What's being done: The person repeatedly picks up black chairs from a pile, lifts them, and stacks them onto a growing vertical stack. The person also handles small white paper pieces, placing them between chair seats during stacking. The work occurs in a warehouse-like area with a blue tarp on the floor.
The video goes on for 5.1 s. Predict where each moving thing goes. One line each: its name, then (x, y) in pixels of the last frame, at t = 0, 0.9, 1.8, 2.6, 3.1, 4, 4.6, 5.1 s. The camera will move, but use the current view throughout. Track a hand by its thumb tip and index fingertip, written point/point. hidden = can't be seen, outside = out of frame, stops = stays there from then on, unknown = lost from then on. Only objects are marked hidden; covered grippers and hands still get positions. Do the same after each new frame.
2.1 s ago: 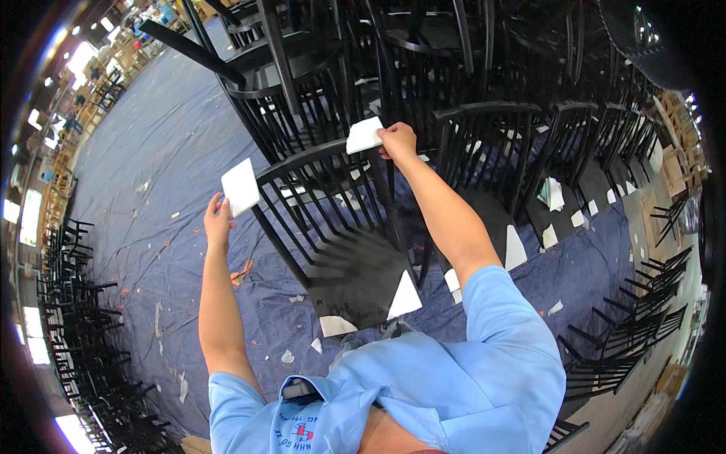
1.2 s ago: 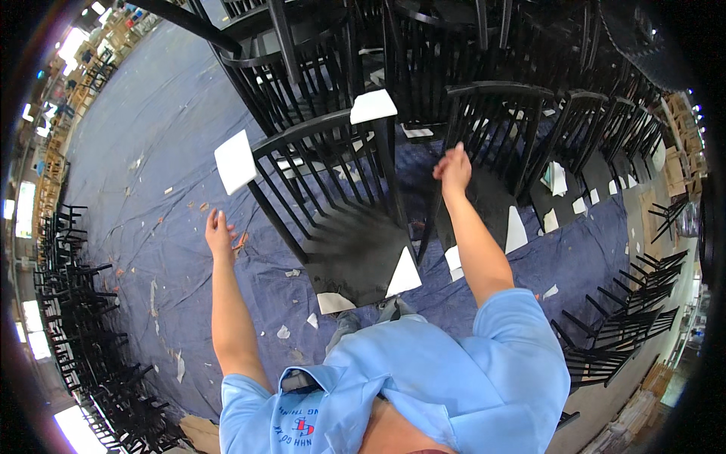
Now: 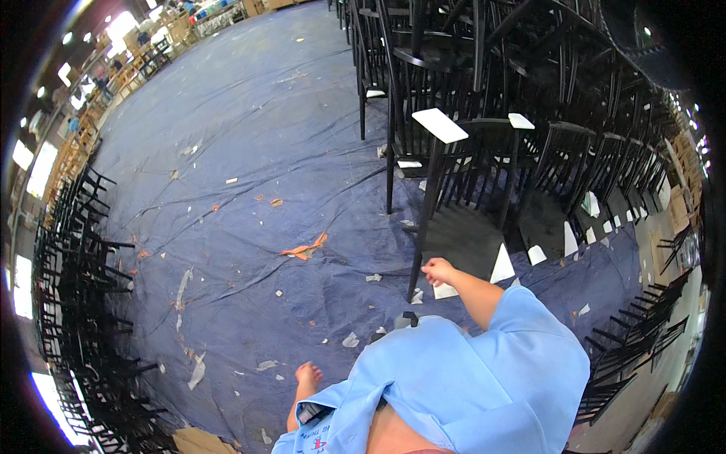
left hand: (310, 360)/(309, 360) (259, 211)/(260, 213) (285, 110)/(286, 113) (287, 88)/(286, 89) (279, 103)/(281, 106) (291, 99)/(290, 102) (301, 136)/(300, 137) (316, 191)/(316, 192)
right hand: (420, 269)/(424, 271) (349, 146)/(351, 151) (346, 140)/(346, 146) (306, 135)/(309, 145) (305, 101)/(307, 108) (262, 147)/(261, 153) (260, 110)/(268, 118) (259, 301)/(258, 309)

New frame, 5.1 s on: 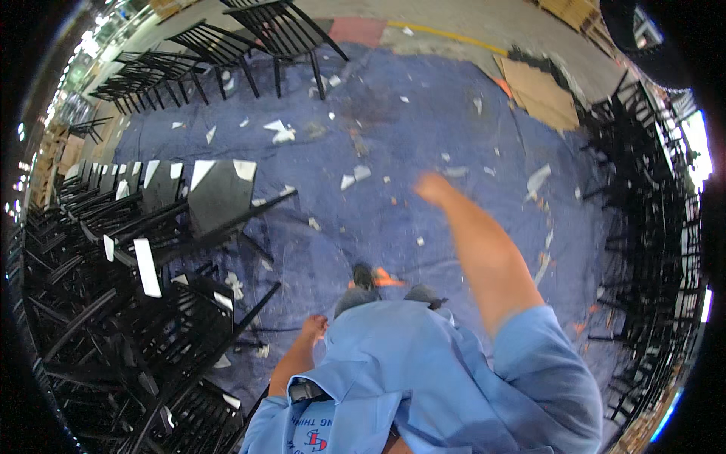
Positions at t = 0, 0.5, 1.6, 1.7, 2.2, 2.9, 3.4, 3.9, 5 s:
black spindle-back chair: (284, 32) (284, 32) (289, 18) (290, 16) (322, 19) (359, 52) (362, 51) (351, 1) outside
left hand: (324, 320)/(325, 320) (308, 189)/(311, 192) (252, 21)/(247, 23) (254, 20)/(249, 22) (337, 18)/(331, 20) (410, 51)/(407, 55) (463, 61)/(464, 67) (453, 77)/(453, 86) (295, 2)/(291, 5)
right hand: (411, 192)/(418, 190) (473, 212)/(469, 219) (402, 33)/(406, 37) (392, 26)/(395, 30) (319, 17)/(323, 23) (312, 45)/(313, 46) (310, 34)/(312, 32) outside outside

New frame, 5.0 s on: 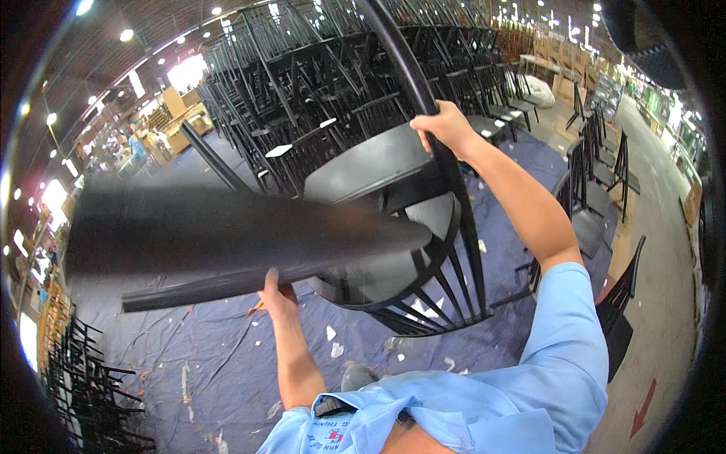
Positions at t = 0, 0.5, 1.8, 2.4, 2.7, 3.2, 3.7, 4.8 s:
black spindle-back chair: (380, 233) (347, 148) (334, 142) (331, 148) (328, 146) (331, 145) (328, 151) (359, 129)
left hand: (272, 270)/(271, 264) (276, 143)/(271, 142) (300, 135)/(296, 134) (298, 141)/(295, 140) (300, 141)/(296, 141) (302, 142)/(299, 142) (308, 141)/(301, 142) (359, 261)/(354, 261)
right hand: (416, 124)/(421, 125) (387, 56)/(389, 60) (340, 91)/(343, 92) (338, 98)/(340, 99) (338, 102)/(341, 103) (340, 103)/(343, 105) (353, 99)/(353, 104) (375, 217)/(378, 215)

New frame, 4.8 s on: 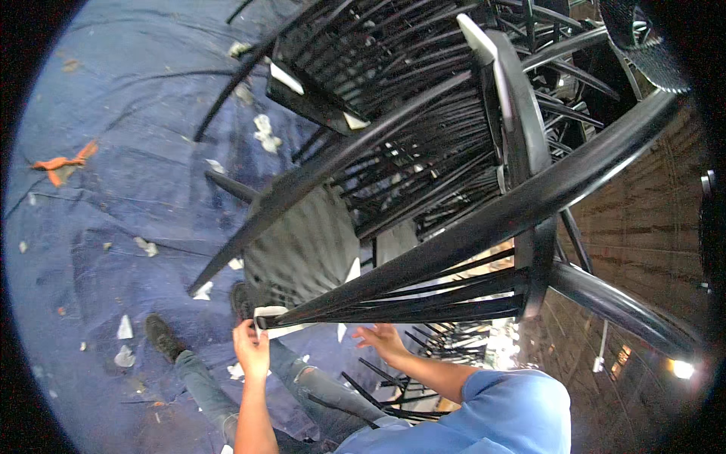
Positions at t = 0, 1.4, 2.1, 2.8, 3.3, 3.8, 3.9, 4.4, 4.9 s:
black spindle-back chair: (516, 244) (494, 265) (443, 259) (428, 189) (447, 206) (455, 214) (455, 209) (430, 209) (431, 186)
left hand: (262, 335)/(252, 323) (259, 332)/(259, 330) (262, 333)/(246, 322) (410, 161)/(390, 149) (475, 135)/(441, 139) (549, 131)/(486, 111) (547, 130)/(482, 109) (465, 112)/(424, 106) (431, 87)/(411, 112)
right hand: (360, 329)/(360, 319) (364, 318)/(372, 309) (390, 332)/(386, 324) (502, 231)/(491, 223) (510, 222)/(500, 215) (511, 217)/(502, 211) (511, 215)/(502, 210) (499, 214)/(489, 207) (509, 222)/(498, 213)

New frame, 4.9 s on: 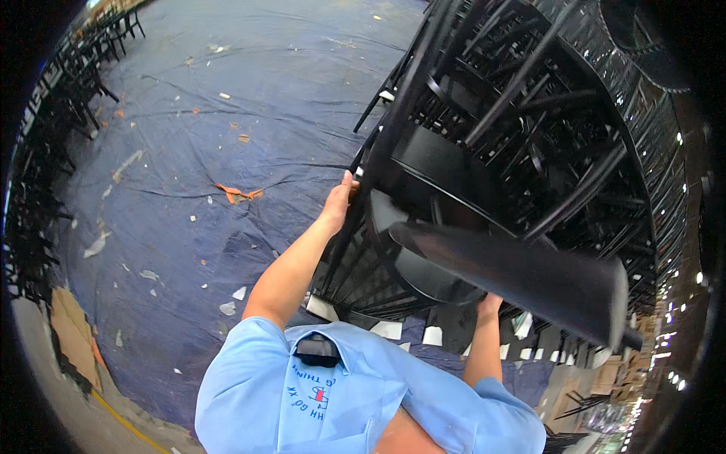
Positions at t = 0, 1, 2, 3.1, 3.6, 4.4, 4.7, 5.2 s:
black spindle-back chair: (425, 238) (459, 242) (434, 234) (441, 253) (438, 253) (414, 233) (414, 233) (418, 228)
left hand: (349, 174)/(365, 187) (322, 272)/(320, 273) (318, 315)/(314, 317) (319, 309)/(321, 291) (309, 300)/(307, 291) (362, 355)/(360, 346) (386, 335)/(381, 324) (409, 320)/(406, 302)
right hand: (501, 271)/(492, 264) (360, 293)/(367, 291) (359, 292)/(362, 289) (360, 302)/(366, 298) (360, 294)/(366, 295) (404, 397)/(400, 400) (387, 372)/(385, 374) (390, 342)/(391, 346)

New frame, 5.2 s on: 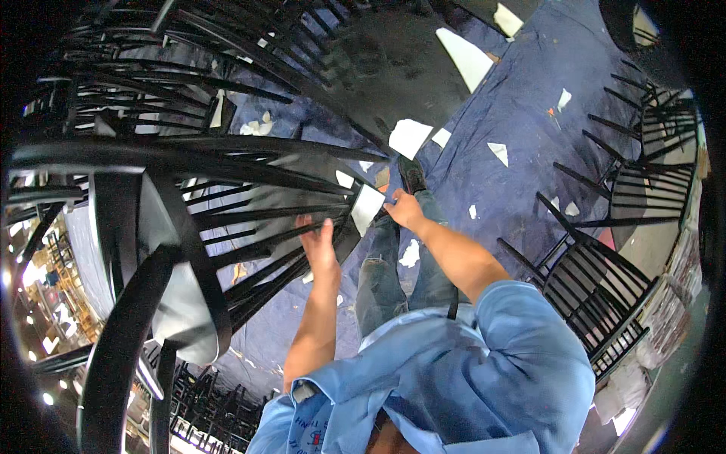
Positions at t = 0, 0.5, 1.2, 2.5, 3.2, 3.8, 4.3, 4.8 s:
black spindle-back chair: (181, 250) (165, 255) (170, 266) (176, 247) (176, 247) (176, 247) (176, 247) hidden
white triangular paper piece: (364, 204) (355, 202) (357, 200) hidden (350, 200) stops
left hand: (331, 223)/(308, 211) (303, 225)/(295, 224) (305, 220)/(303, 216) (423, 245)/(421, 241) (422, 249)/(417, 248) (415, 205)/(416, 206) (422, 99)/(420, 99) (498, 84)/(493, 87)
right hand: (385, 206)/(395, 199) (366, 202)/(371, 200) (371, 198)/(383, 192) (588, 341)/(589, 339) (633, 295)/(639, 291) (544, 158)/(544, 154) (565, 91)/(565, 93) outside

